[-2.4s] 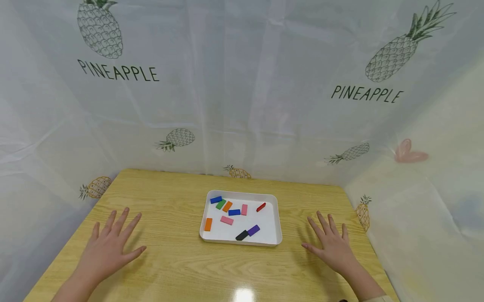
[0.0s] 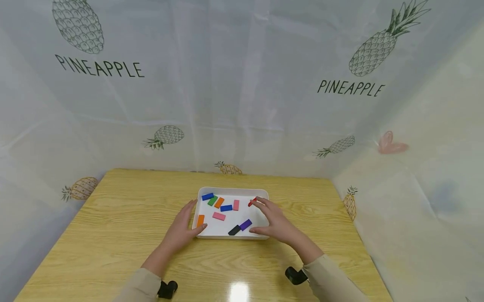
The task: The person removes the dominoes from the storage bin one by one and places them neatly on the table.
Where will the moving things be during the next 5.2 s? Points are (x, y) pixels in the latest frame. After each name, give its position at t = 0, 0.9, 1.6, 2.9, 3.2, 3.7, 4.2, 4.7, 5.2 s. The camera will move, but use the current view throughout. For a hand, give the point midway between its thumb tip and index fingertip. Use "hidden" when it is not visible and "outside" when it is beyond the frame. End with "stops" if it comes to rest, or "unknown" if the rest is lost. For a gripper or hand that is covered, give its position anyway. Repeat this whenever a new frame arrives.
pink domino: (219, 216) (219, 216) (218, 216) (225, 217) (229, 220) (234, 231) (231, 244) (231, 247) (230, 248)
right hand: (251, 219) (224, 219) (220, 219) (229, 221) (234, 220) (235, 227) (231, 242) (228, 252) (226, 253)

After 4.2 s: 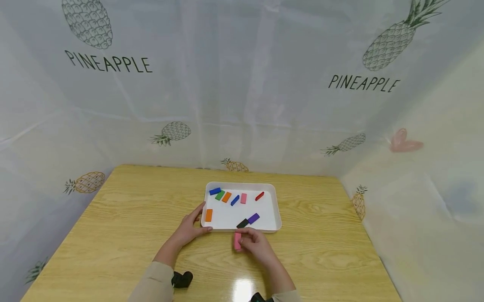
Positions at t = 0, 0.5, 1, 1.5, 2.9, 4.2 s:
right hand: (237, 240) (235, 250) (233, 251) (233, 252) (252, 221) (249, 224)

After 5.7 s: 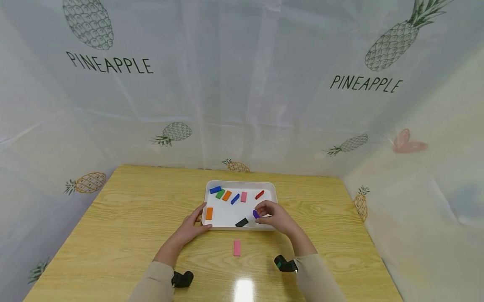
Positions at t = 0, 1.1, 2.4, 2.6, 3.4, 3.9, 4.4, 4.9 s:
purple domino: (256, 215) (253, 235) (249, 246) stops
right hand: (257, 219) (255, 233) (249, 250) (248, 251) (246, 252) (246, 252) (249, 244) (249, 224)

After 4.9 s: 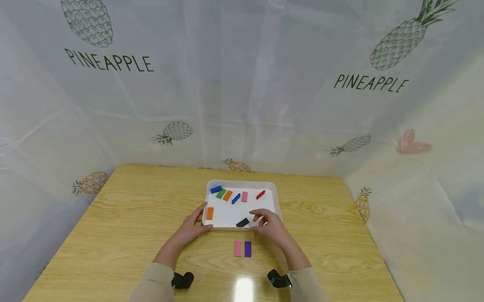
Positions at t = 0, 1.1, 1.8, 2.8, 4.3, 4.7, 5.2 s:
black domino: (243, 222) (243, 222) (242, 222) (251, 214) (266, 238) (269, 241) (264, 246)
right hand: (250, 224) (247, 225) (247, 226) (256, 217) (270, 238) (268, 245) (264, 250)

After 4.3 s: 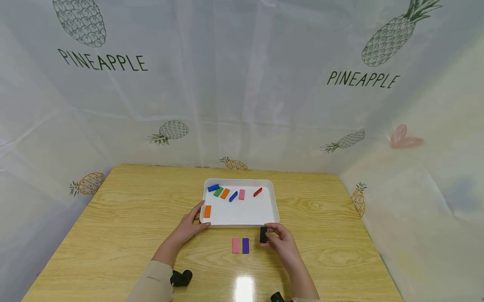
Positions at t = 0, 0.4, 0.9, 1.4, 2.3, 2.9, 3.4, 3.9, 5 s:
black domino: (263, 235) (265, 238) (261, 242) (256, 244) stops
right hand: (267, 234) (265, 241) (261, 246) (256, 249) (254, 250) (259, 238) (261, 212) (257, 199) (259, 193)

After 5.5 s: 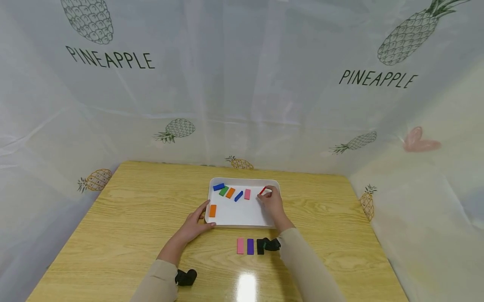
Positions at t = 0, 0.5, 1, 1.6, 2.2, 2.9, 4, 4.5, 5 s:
red domino: (262, 191) (258, 200) (262, 206) (267, 223) (269, 241) (271, 246) stops
right hand: (263, 193) (260, 203) (261, 210) (264, 228) (268, 247) (269, 252) (268, 252) (269, 248) (258, 227)

